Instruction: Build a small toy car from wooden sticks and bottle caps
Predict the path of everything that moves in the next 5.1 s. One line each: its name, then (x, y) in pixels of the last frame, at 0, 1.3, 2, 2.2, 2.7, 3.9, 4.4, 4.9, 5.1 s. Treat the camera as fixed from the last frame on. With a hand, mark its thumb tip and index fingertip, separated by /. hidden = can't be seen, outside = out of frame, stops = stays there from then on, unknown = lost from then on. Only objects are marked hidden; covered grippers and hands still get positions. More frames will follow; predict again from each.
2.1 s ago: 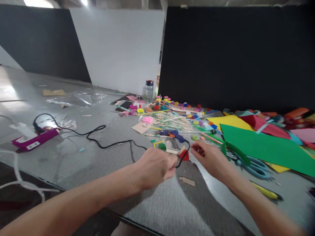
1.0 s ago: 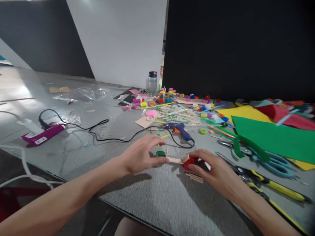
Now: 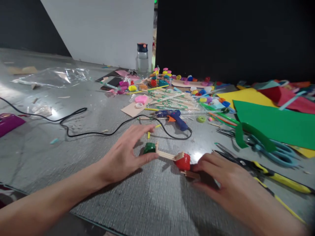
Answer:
stick chassis with red and green bottle caps: (167, 155) (167, 155) (167, 155) (167, 155) (171, 155) (184, 167) (169, 161) (170, 160) (177, 167)
bundle of short wooden sticks: (190, 175) (200, 190) (196, 183) (203, 166) (196, 161) (199, 166) (199, 164) (200, 165) (204, 171)
left hand: (156, 153)/(157, 128) (187, 177)/(182, 190) (186, 181)/(183, 182) (168, 159)/(174, 148) (174, 157)/(180, 139) (183, 164)/(187, 164) (174, 162)/(177, 162) (176, 164)/(178, 159) (185, 177)/(194, 162)
right hand: (195, 177)/(195, 176) (211, 189)/(203, 174) (196, 184)/(193, 185) (204, 167)/(201, 169) (195, 162)/(196, 166) (201, 165)/(199, 170) (203, 164)/(199, 168) (201, 166)/(198, 169) (204, 171)/(202, 173)

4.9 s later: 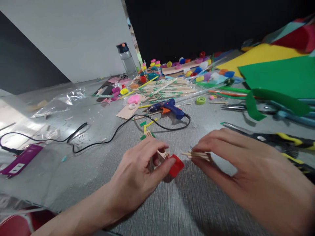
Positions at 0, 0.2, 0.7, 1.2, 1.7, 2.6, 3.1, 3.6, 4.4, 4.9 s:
stick chassis with red and green bottle caps: (164, 156) (162, 163) (135, 140) stops
bundle of short wooden sticks: (196, 155) (193, 162) (177, 188) (178, 174) (177, 172) (179, 175) (178, 174) (180, 172) (179, 168) (182, 171)
left hand: (170, 159)/(171, 153) (175, 173)/(177, 155) (173, 179)/(174, 180) (176, 172)/(176, 183) (175, 171)/(174, 171) (170, 169)/(170, 179) (168, 165)/(168, 174) (168, 167)/(168, 164) (168, 171)/(167, 160) (168, 166)/(169, 169)
right hand: (197, 156)/(195, 160) (193, 163)/(192, 165) (172, 179)/(172, 197) (178, 174)/(177, 192) (177, 169)/(179, 184) (177, 175)/(181, 191) (178, 181)/(178, 183) (188, 175)/(183, 177) (194, 172)/(187, 174) (196, 172)/(187, 180)

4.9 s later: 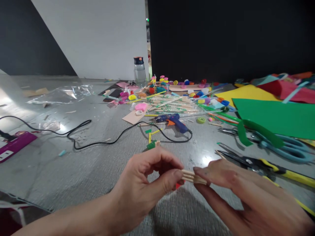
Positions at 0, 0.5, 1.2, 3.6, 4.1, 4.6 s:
bundle of short wooden sticks: (193, 177) (190, 174) (201, 209) (192, 208) stops
single short wooden stick: hidden hidden hidden (199, 218) (204, 221) (190, 195)
left hand: (184, 171)/(183, 174) (178, 177)/(184, 180) (195, 223)/(194, 215) (184, 212)/(179, 231) (180, 207)/(184, 221) (176, 210)/(175, 201)
right hand: (204, 179)/(198, 184) (214, 184)/(207, 156) (218, 164)/(213, 167) unknown

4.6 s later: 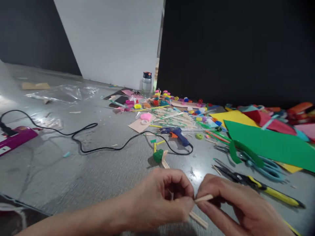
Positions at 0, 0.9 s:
single short wooden stick: (203, 199) (162, 137)
blue hot glue gun: (177, 134) (179, 127)
left hand: (192, 211)/(190, 204) (165, 137)/(165, 147)

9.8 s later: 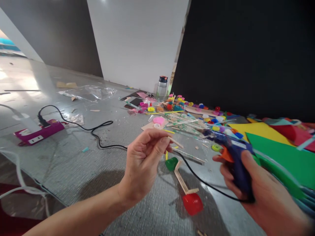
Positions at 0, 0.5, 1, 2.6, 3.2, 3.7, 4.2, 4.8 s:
bundle of short wooden sticks: (201, 233) (201, 233) (201, 233) outside outside outside outside outside
single short wooden stick: (176, 142) (174, 140) (176, 143) (248, 230) outside outside outside outside
blue hot glue gun: (233, 154) (206, 143) (192, 136) (195, 137) stops
left hand: (171, 138)/(173, 137) (169, 136)/(171, 137) (171, 137)/(173, 139) outside outside (207, 235)/outside outside outside

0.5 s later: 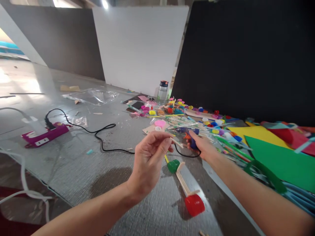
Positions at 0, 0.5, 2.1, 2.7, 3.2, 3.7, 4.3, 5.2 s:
bundle of short wooden sticks: (202, 233) (202, 233) outside outside outside outside outside outside
single short wooden stick: (177, 142) (179, 145) (248, 229) outside outside outside outside outside
blue hot glue gun: (206, 145) (192, 139) (196, 140) stops
left hand: (172, 139)/(175, 139) (174, 140)/(176, 141) outside outside (209, 235)/outside outside outside outside

